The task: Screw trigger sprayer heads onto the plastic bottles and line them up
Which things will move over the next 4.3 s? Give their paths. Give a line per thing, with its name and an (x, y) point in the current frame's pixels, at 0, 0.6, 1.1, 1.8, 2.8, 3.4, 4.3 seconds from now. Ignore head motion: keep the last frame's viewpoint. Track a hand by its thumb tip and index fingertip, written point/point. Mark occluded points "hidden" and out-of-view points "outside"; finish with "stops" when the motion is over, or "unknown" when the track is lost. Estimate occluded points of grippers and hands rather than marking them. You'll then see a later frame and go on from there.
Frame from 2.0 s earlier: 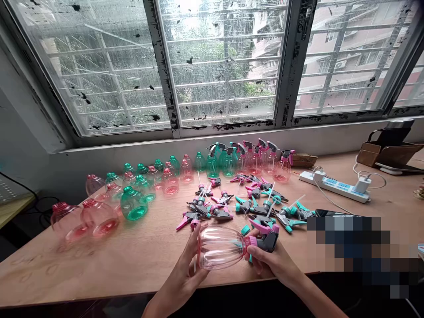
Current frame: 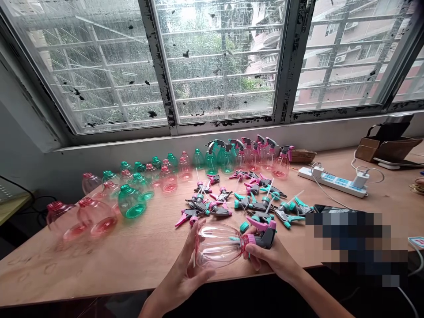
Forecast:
pink spray bottle with pink and grey trigger head: (227, 246) (227, 250) (229, 249) (226, 245) (225, 247) (226, 262) (271, 190)
left hand: (209, 268)/(195, 222) (208, 276)/(196, 225) (199, 261)/(197, 233) (190, 268)/(190, 252) (194, 275)/(194, 230) (189, 291)/(197, 226) (204, 251)/(192, 220)
right hand: (246, 244)/(248, 242) (248, 249)/(247, 244) (250, 246)/(253, 250) (253, 249)/(250, 250) (243, 267)/(243, 253) (247, 283)/(245, 256) (281, 179)/(283, 183)

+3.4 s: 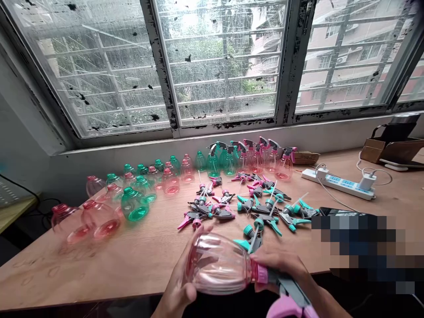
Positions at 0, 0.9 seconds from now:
pink spray bottle with pink and grey trigger head: (232, 267) (276, 192)
left hand: (194, 297)/(201, 229) (208, 255)/(197, 222)
right hand: (254, 289)/(251, 261) (287, 181)/(289, 185)

